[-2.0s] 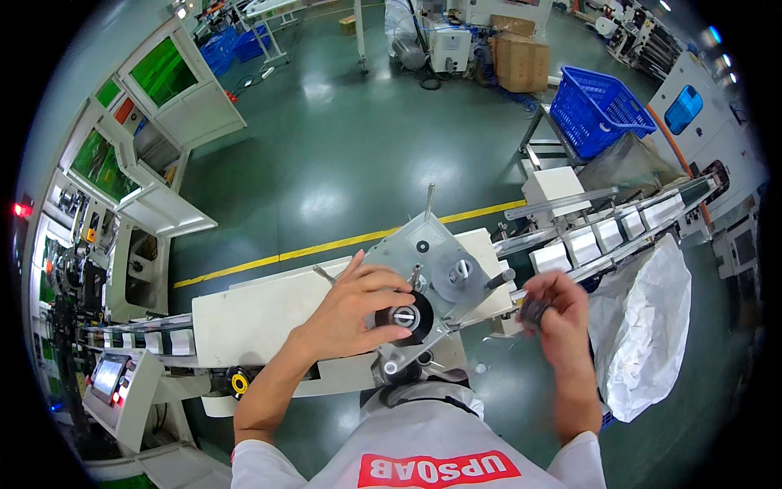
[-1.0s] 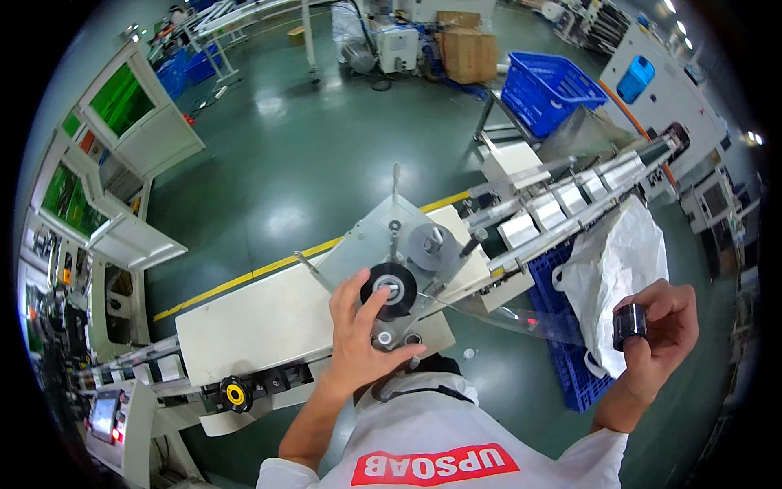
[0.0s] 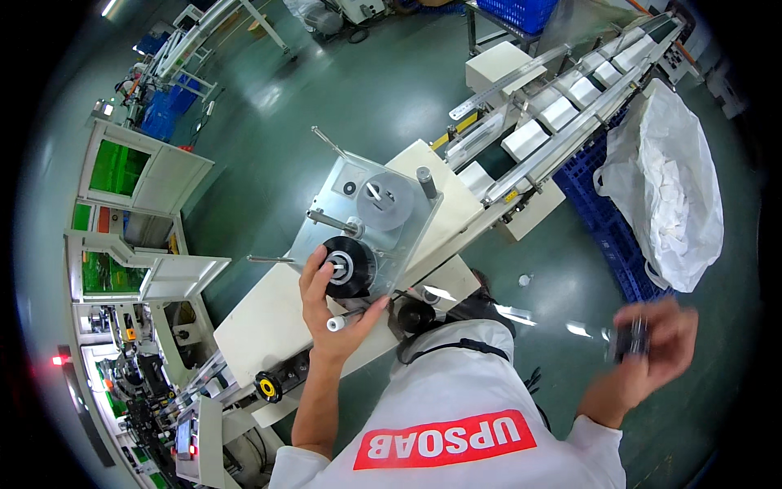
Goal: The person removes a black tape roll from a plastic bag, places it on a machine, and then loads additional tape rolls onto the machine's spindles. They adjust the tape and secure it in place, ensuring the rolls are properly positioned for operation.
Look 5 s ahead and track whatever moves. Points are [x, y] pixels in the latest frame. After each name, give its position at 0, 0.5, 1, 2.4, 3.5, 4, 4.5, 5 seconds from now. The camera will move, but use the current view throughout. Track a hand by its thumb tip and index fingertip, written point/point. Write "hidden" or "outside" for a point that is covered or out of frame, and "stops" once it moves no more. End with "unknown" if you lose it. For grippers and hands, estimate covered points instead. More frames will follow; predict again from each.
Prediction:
small black ribbon take-up core: [631, 340] [629, 340] [632, 371] [658, 454] [605, 347] [600, 369] [536, 422] [502, 454]
left hand: [383, 300]/[329, 264] [355, 290]/[348, 250] [348, 277]/[341, 255] [365, 270]/[339, 252] [465, 397]/[464, 383] [559, 409]/[560, 382] [533, 433]/[531, 414] [504, 464]/[492, 452]
right hand: [630, 343]/[655, 333] [627, 346]/[654, 329] [629, 384]/[655, 365] [649, 477]/[675, 447] [612, 341]/[599, 335] [603, 373]/[593, 354] [536, 433]/[534, 411] [489, 298]/[482, 266]

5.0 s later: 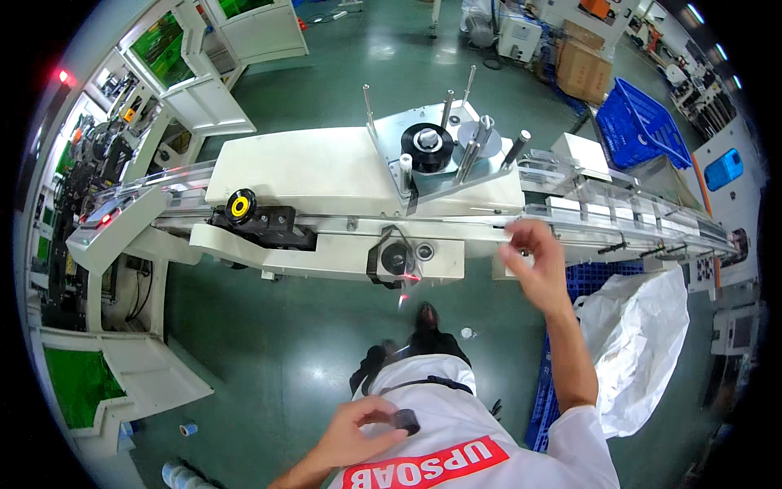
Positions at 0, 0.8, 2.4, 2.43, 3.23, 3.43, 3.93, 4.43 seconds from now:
small black ribbon take-up core: [406, 422] [340, 444] [230, 123] [233, 120] [334, 70] [345, 62] [373, 68] [416, 65]
large black ribbon roll: [426, 147] [426, 147] [443, 185] [443, 184] [427, 204] [424, 201] [410, 200] [405, 200]
metal ribbon cassette plate with spindles: [440, 149] [435, 147] [440, 158] [439, 156] [430, 166] [429, 164] [424, 162] [421, 161]
left hand: [402, 434]/[396, 415] [333, 450]/[332, 431] [230, 109]/[231, 117] [234, 106]/[235, 114] [339, 58]/[338, 64] [350, 52]/[348, 57] [381, 58]/[377, 64] [428, 59]/[422, 62]
right hand: [500, 255]/[507, 231] [483, 178]/[493, 133] [490, 140]/[480, 121] [490, 141]/[479, 121] [484, 153]/[474, 133] [482, 152]/[473, 131] [478, 151]/[469, 131] [476, 150]/[466, 131]

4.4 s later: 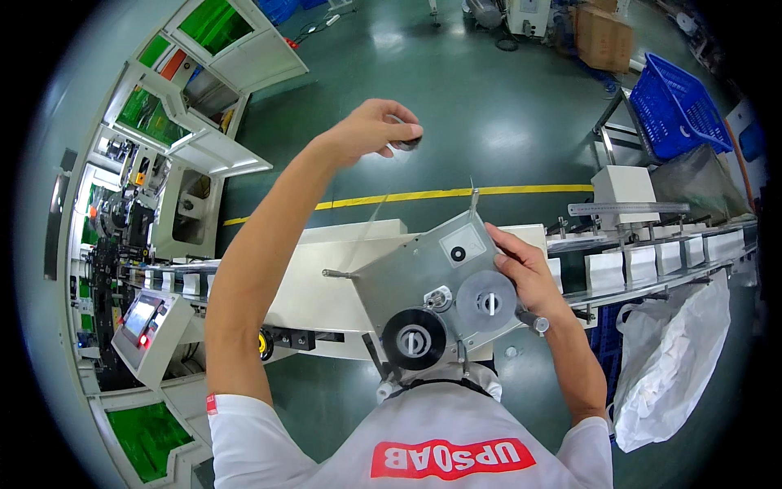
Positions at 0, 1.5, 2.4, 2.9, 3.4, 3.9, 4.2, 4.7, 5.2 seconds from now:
small black ribbon take-up core: [407, 139] [483, 184] [493, 201] [495, 204] [510, 216] [511, 227] stops
large black ribbon roll: [414, 339] [408, 334] [408, 326] [405, 327] [417, 322] [422, 317] [412, 322] [420, 320] [420, 318]
left hand: [421, 130]/[415, 128] [426, 422]/[426, 423] [506, 347]/[514, 325] [504, 344]/[513, 326] [502, 347]/[516, 323] [502, 348]/[516, 325] [497, 352]/[510, 331] [422, 377]/[376, 335] [428, 360]/[397, 305]
right hand: [496, 259]/[485, 227] [487, 181]/[486, 175] [496, 199]/[491, 188] [501, 206]/[496, 195] [516, 214]/[510, 205] [515, 226]/[515, 218] [512, 227]/[510, 222] [515, 227]/[514, 221] [518, 228]/[514, 213]

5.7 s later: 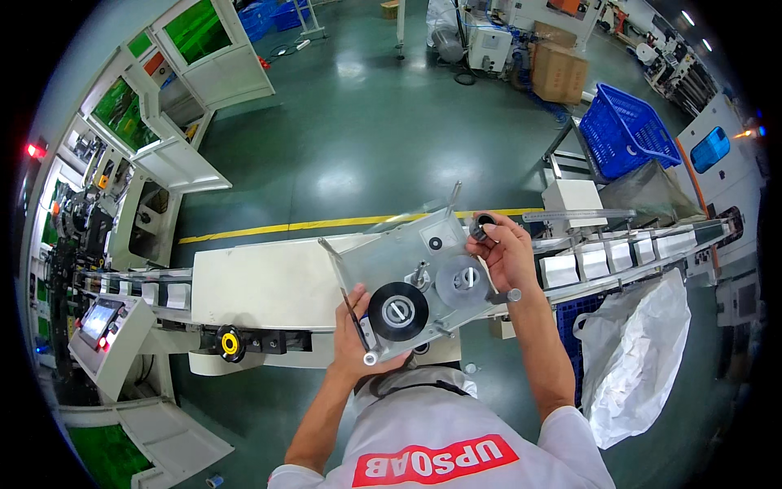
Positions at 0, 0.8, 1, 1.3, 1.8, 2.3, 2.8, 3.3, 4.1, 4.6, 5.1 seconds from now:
small black ribbon take-up core: [483, 227] [501, 246] [507, 254] [512, 259] [527, 274] [533, 290] [544, 291] [552, 299] [517, 342] [490, 333] [480, 316]
left hand: [406, 346]/[368, 293] [405, 342]/[382, 303] [405, 342]/[383, 304] [406, 345]/[371, 295] [407, 341]/[380, 298] [405, 345]/[365, 291] [407, 346]/[367, 291] [408, 345]/[369, 290] [410, 346]/[372, 291] stops
right hand: [488, 227]/[479, 215] [505, 247]/[500, 234] [509, 255]/[504, 241] [515, 260]/[510, 244] [532, 276]/[526, 259] [538, 292]/[529, 272] [553, 291]/[543, 281] [558, 301]/[553, 288] [520, 347]/[523, 332] [490, 339]/[500, 318] [476, 326]/[478, 297]

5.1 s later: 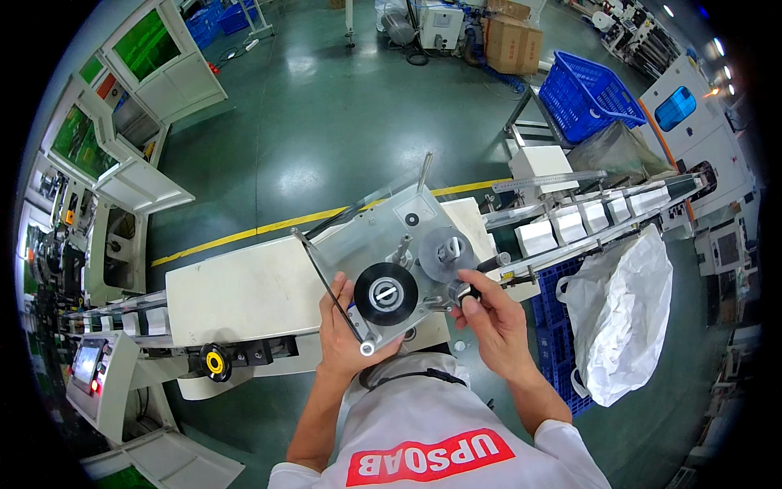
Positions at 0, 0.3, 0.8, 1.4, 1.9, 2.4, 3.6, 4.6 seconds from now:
small black ribbon take-up core: [464, 295] [463, 291] [461, 284] [466, 280] [476, 286] [470, 256] [457, 251] [454, 249]
large black ribbon roll: [386, 295] [387, 294] [387, 294] [388, 294] [392, 294] [396, 293] stops
right hand: [463, 305]/[459, 275] [453, 313]/[461, 273] [452, 302]/[471, 267] [454, 294]/[475, 266] [472, 299]/[479, 249] [455, 273]/[479, 248] [448, 264]/[476, 244] [465, 267]/[451, 240]

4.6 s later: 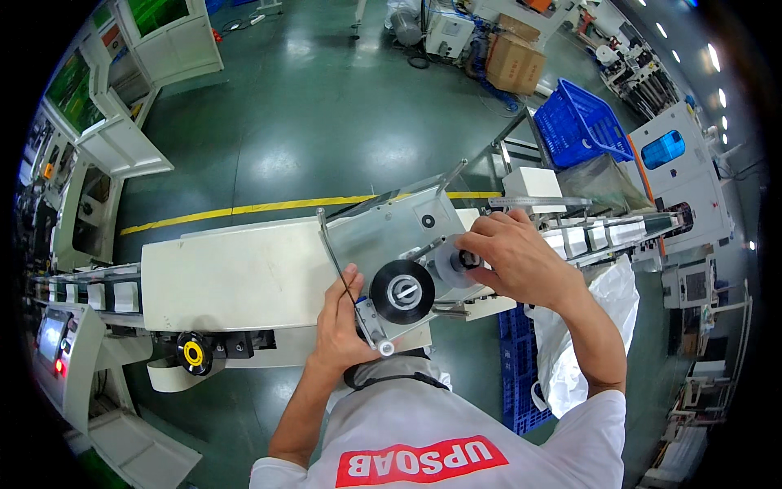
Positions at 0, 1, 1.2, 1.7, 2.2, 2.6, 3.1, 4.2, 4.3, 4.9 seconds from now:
large black ribbon roll: [402, 292] [403, 289] [403, 289] [400, 284] [401, 284] [399, 284] [399, 283] [405, 282] [405, 283] [418, 278]
left hand: [396, 330]/[357, 276] [395, 330]/[359, 275] [396, 331]/[359, 274] [392, 328]/[358, 272] [397, 334]/[341, 263] [394, 336]/[341, 262] [393, 336]/[341, 261] [393, 332]/[344, 260] [393, 332]/[344, 260] [400, 329]/[353, 259]

